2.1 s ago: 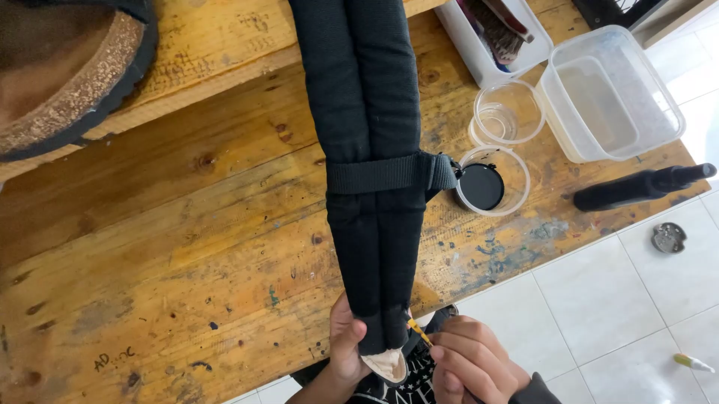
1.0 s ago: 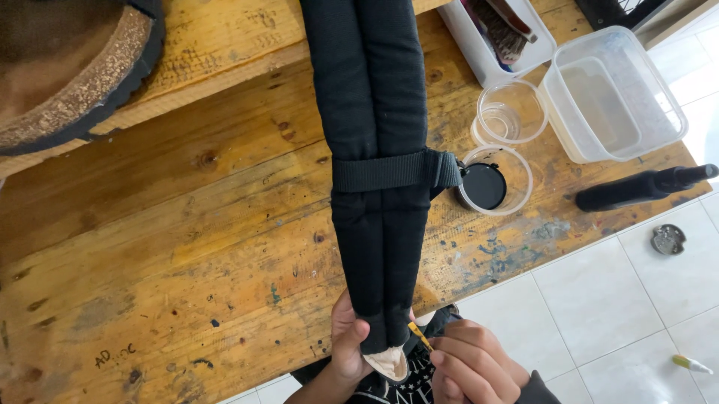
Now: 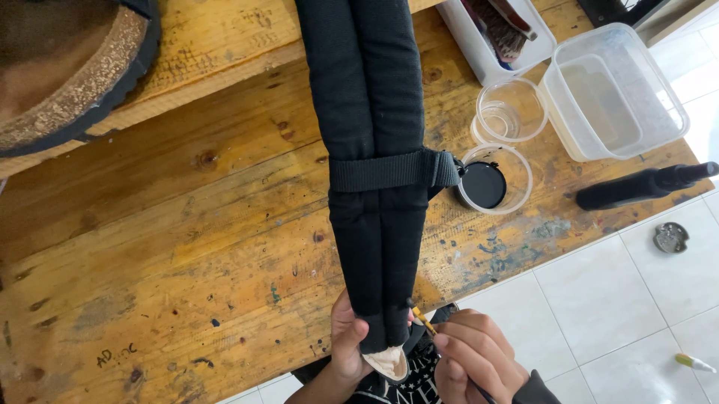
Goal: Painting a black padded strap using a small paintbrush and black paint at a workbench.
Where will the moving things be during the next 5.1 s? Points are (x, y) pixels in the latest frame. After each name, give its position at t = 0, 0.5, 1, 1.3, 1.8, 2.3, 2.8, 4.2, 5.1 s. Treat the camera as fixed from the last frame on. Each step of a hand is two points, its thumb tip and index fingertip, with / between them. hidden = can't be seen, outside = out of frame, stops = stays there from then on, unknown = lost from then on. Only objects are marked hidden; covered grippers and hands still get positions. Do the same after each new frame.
small black and yellow paintbrush: (448, 350) (454, 353) (560, 331) (554, 206) (538, 193) (557, 205) (556, 274) (447, 353) (456, 360)
right hand: (455, 358)/(441, 336) (464, 357)/(443, 342) (537, 302)/(509, 304) (521, 186)/(520, 190) (510, 180)/(508, 185) (526, 185)/(521, 191) (542, 245)/(541, 239) (445, 362)/(434, 330) (458, 360)/(438, 334)

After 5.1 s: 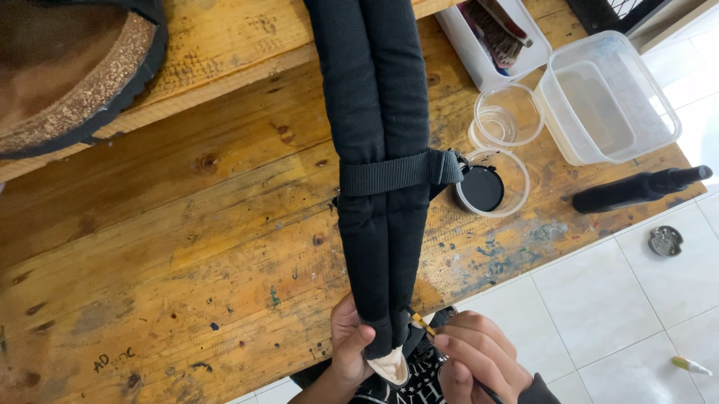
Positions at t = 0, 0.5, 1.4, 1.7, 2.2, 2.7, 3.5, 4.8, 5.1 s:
small black and yellow paintbrush: (458, 361) (440, 364) (453, 361) (468, 361) (540, 195) (541, 194) (569, 301) (441, 368) (442, 364)
left hand: (369, 325)/(380, 288) (372, 327)/(383, 297) (372, 327)/(380, 292) (370, 325)/(381, 292) (368, 321)/(372, 281) (370, 320)/(381, 285) (377, 320)/(382, 310) (376, 318)/(372, 324) (377, 318)/(372, 324)
right hand: (460, 362)/(440, 336) (437, 367)/(424, 339) (453, 360)/(436, 338) (460, 354)/(439, 335) (514, 184)/(509, 188) (511, 181)/(507, 188) (548, 256)/(536, 253) (439, 371)/(432, 357) (438, 370)/(434, 350)

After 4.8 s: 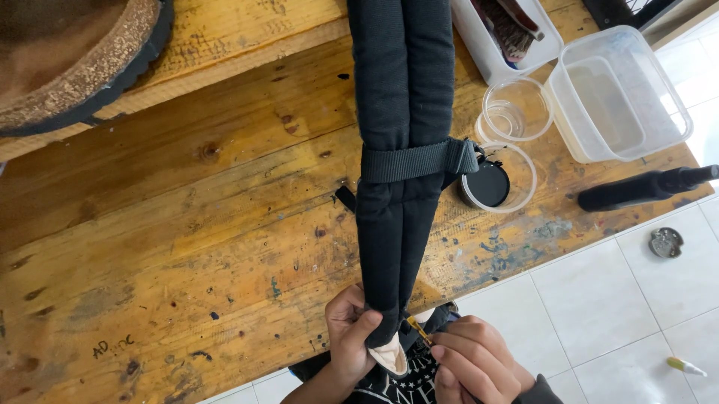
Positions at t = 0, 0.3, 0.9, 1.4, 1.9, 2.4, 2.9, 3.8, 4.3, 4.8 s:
small black and yellow paintbrush: (444, 361) (445, 358) (450, 355) (459, 357) (456, 360) (457, 356) (448, 353) (449, 357) (583, 332) (606, 292)
left hand: (378, 310)/(373, 316) (379, 310)/(374, 317) (378, 311)/(375, 316) (376, 308)/(373, 315) (373, 310)/(378, 309) (377, 311)/(373, 316) (377, 310)/(373, 319) (376, 310)/(373, 315) (393, 332)/(385, 285) (389, 324)/(387, 301)
right hand: (441, 365)/(435, 350) (441, 363)/(436, 344) (453, 362)/(443, 345) (461, 359)/(447, 343) (461, 363)/(447, 349) (451, 358)/(447, 336) (441, 356)/(437, 334) (444, 356)/(435, 343) (555, 307)/(538, 296) (577, 271)/(571, 263)

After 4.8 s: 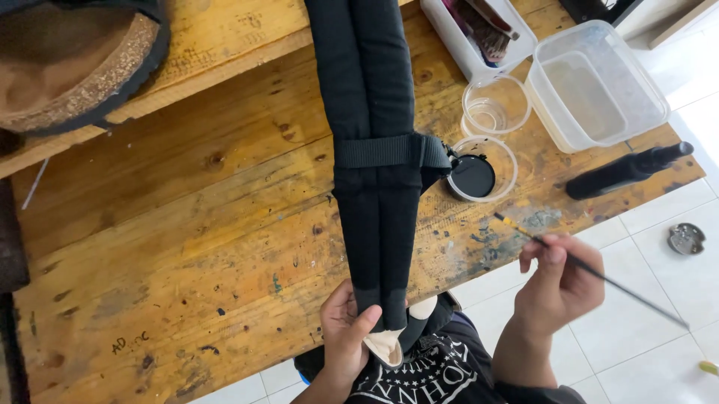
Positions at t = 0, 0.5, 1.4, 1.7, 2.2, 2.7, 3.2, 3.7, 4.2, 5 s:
black padded strap: (377, 153) (376, 147) (376, 156) (376, 155) (382, 154) (391, 150) (393, 151) (412, 153) (410, 158) (411, 160)
small black and yellow paintbrush: (584, 266) (585, 251) (524, 192) (520, 185) (518, 183) (457, 340) (435, 365) (451, 372) (431, 349) (427, 342)
left hand: (379, 307)/(379, 286) (380, 312)/(374, 292) (379, 318)/(374, 288) (375, 319)/(371, 286) (376, 318)/(374, 297) (374, 318)/(373, 293) (376, 312)/(373, 299) (373, 297)/(399, 263) (374, 299)/(392, 288) (372, 301)/(396, 285)
right hand: (556, 247)/(551, 241) (562, 231)/(552, 224) (505, 180)/(499, 178) (502, 177)/(496, 175) (501, 175)/(496, 174) (469, 364)/(463, 341) (429, 376)/(428, 365) (454, 378)/(447, 365) (430, 349)/(425, 350) (434, 350)/(424, 340)

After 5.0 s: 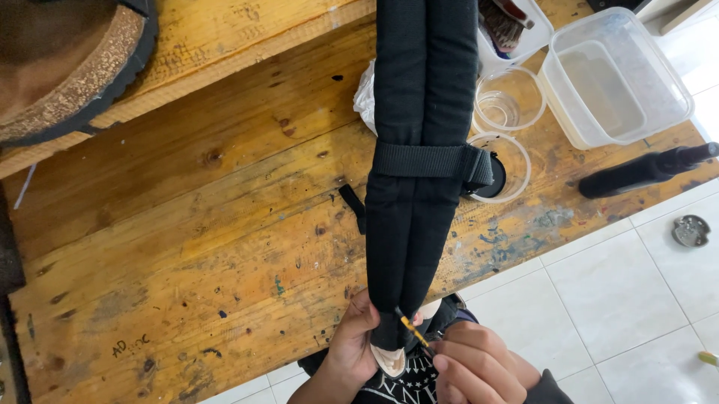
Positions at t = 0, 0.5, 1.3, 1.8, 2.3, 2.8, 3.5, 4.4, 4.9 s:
black padded strap: (418, 160) (418, 160) (421, 158) (421, 157) (420, 157) (418, 157) (386, 161) (349, 152) (352, 151)
small black and yellow paintbrush: (438, 358) (440, 359) (447, 350) (442, 352) (442, 359) (455, 359) (554, 351) (626, 295) (626, 272)
left hand: (378, 308)/(402, 290) (379, 309)/(401, 292) (378, 309)/(401, 286) (377, 312)/(397, 296) (376, 313)/(393, 297) (376, 312)/(397, 289) (365, 323)/(383, 293) (385, 343)/(377, 282) (381, 336)/(383, 290)
right hand: (445, 367)/(434, 356) (451, 368)/(438, 359) (457, 367)/(441, 341) (444, 368)/(432, 350) (452, 370)/(435, 357) (469, 380)/(448, 358) (576, 372)/(558, 349) (612, 275)/(588, 263) (603, 250)/(594, 237)

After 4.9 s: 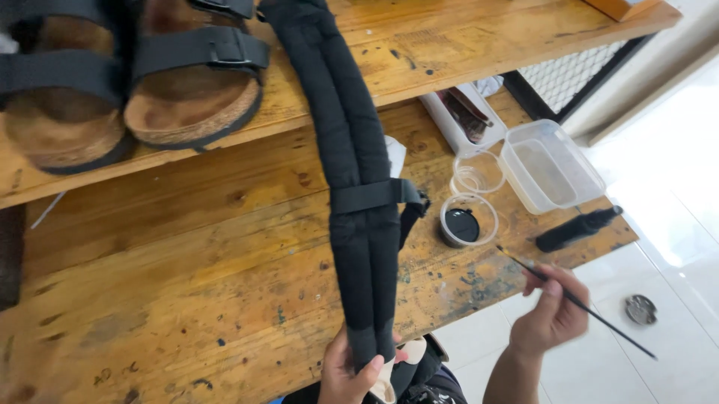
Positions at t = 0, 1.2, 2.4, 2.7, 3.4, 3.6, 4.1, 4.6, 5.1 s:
black padded strap: (364, 196) (346, 216) (371, 203) (375, 201) (398, 195) stops
small black and yellow paintbrush: (573, 299) (500, 228) (545, 296) (471, 380) (444, 400) (442, 399) (436, 396) (433, 396) (441, 386)
left hand: (380, 355)/(381, 317) (405, 346)/(403, 372) (377, 375)/(385, 348) (387, 382)/(390, 347) (395, 395)/(379, 375) (396, 399)/(381, 373) (395, 396)/(377, 374) stops
right hand: (555, 282)/(547, 272) (491, 224)/(482, 225) (530, 274)/(520, 266) (488, 401)/(474, 379) (437, 398)/outside (437, 394)/outside (435, 381)/outside (433, 394)/(431, 395) (442, 368)/(439, 377)

